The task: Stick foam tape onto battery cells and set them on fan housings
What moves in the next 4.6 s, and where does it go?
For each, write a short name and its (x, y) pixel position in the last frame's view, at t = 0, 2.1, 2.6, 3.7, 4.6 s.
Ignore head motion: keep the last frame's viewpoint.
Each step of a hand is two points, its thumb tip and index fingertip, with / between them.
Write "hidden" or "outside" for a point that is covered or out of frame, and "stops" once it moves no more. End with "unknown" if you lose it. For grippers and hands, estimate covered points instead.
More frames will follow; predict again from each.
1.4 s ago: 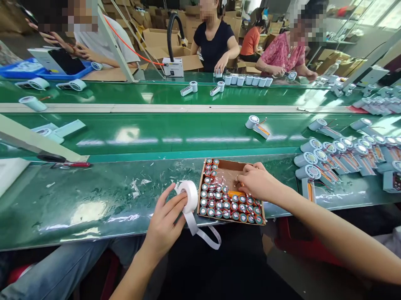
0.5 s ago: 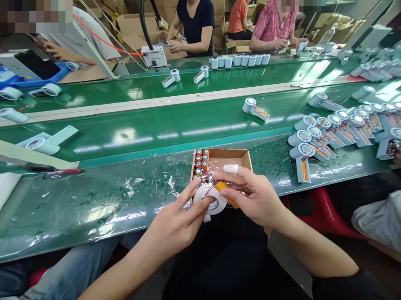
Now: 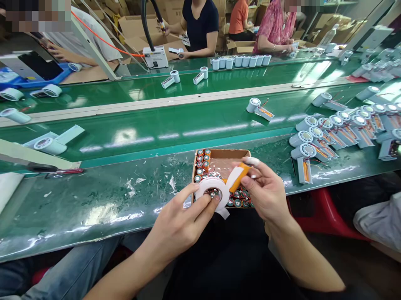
white foam tape roll: (213, 194) hidden (128, 201) stops
orange battery cell: (238, 177) (268, 153) (222, 130) hidden hidden
light blue fan housing: (60, 141) (217, 116) (214, 129) (191, 126) (203, 134)
left hand: (203, 206)/(218, 201) (214, 122)/(210, 124) (215, 126)/(211, 123) (169, 155)/(169, 143) unknown
right hand: (236, 181)/(237, 163) (271, 153)/(276, 147) (222, 131)/(217, 128) (202, 135)/(201, 137) (214, 141)/(213, 141)

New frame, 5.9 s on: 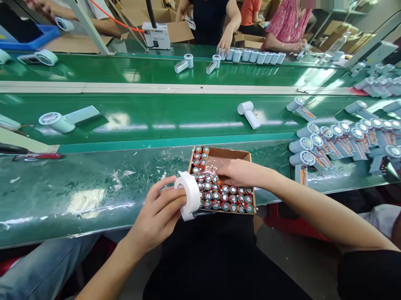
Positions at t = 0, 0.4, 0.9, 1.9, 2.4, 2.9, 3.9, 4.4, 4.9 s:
white foam tape roll: (187, 196) (196, 192) (218, 205) (129, 191) (130, 198) (130, 198) (130, 198) (130, 198) (99, 201)
orange battery cell: (222, 181) (228, 154) (241, 187) hidden hidden (227, 123) hidden hidden hidden
light blue fan housing: (68, 119) (68, 119) (68, 119) (68, 119) (79, 126) (200, 129) (204, 146) (208, 143) (240, 114)
left hand: (178, 202)/(189, 202) (178, 201)/(197, 199) (209, 213)/(218, 205) (121, 209)/(135, 196) (110, 125)/(103, 118) (203, 130)/(198, 131) (206, 144)/(210, 139) (211, 147)/(210, 135) (109, 214)/(113, 201)
right hand: (224, 181)/(224, 180) (231, 163)/(226, 156) (247, 195)/(253, 195) unknown

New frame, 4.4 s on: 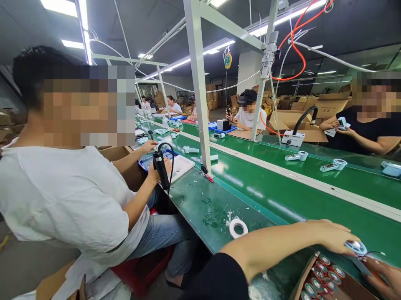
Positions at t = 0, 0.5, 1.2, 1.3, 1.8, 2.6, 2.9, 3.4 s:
white foam tape roll: (238, 228) (222, 211) (298, 241) (321, 282) (269, 251) (292, 293) outside outside
light blue fan housing: (356, 248) outside outside stops
left hand: (352, 256)/(355, 240) (225, 225)/(228, 218) (298, 252)/(305, 256) (314, 282)/(322, 294) (283, 271)/(296, 276) outside outside outside

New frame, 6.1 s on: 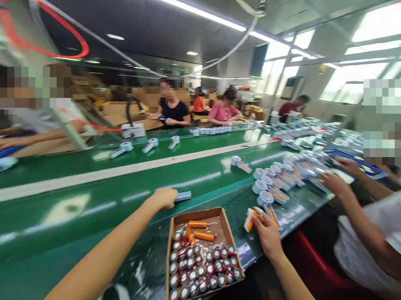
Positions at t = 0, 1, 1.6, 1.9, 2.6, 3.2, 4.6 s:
white foam tape roll: (116, 294) (116, 294) (116, 294) (116, 294) outside (153, 289) outside
orange battery cell: (251, 220) (191, 205) (203, 200) (196, 200) (217, 194) (241, 189) (241, 189)
light blue fan housing: hidden (186, 208) (196, 205) (194, 201) (212, 195) (233, 188) (233, 188)
right hand: (253, 219)/(252, 210) (194, 203)/(195, 204) (202, 201)/(203, 199) (196, 203)/(197, 199) unknown

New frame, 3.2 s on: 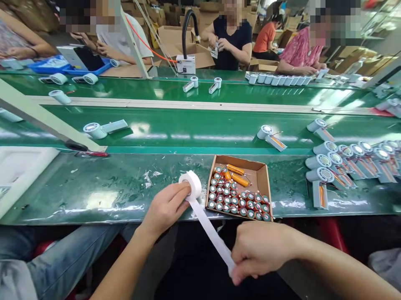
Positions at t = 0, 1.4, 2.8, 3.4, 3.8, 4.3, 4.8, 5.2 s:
white foam tape roll: (190, 186) (227, 217) (164, 191) (164, 191) (164, 190) (163, 189) (163, 188) (202, 185)
orange battery cell: hidden (251, 212) hidden hidden (222, 138) hidden hidden hidden
light blue fan housing: (105, 128) (105, 128) (121, 131) (214, 144) (214, 142) (217, 138) (267, 130) (285, 130)
left hand: (186, 197)/(190, 190) (221, 225)/(229, 224) (142, 143)/(138, 141) (213, 141)/(209, 139) (214, 133)/(210, 133) (220, 132)/(217, 131) (159, 197)/(163, 190) (202, 202)/(207, 191)
right hand: (233, 280)/(252, 271) (266, 218)/(270, 213) unknown

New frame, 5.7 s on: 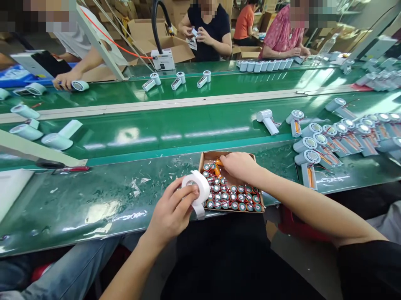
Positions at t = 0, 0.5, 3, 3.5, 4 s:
white foam tape roll: (195, 188) (211, 202) hidden hidden (149, 196)
orange battery cell: (221, 162) (253, 170) (282, 143) (225, 130) hidden
light blue fan housing: (63, 136) (63, 136) hidden (216, 137) (216, 144)
left hand: (188, 200)/(198, 194) (196, 210)/(212, 207) unknown
right hand: (225, 164)/(226, 164) (251, 175)/(256, 161) (284, 146)/(286, 133) (223, 136)/(222, 132) unknown

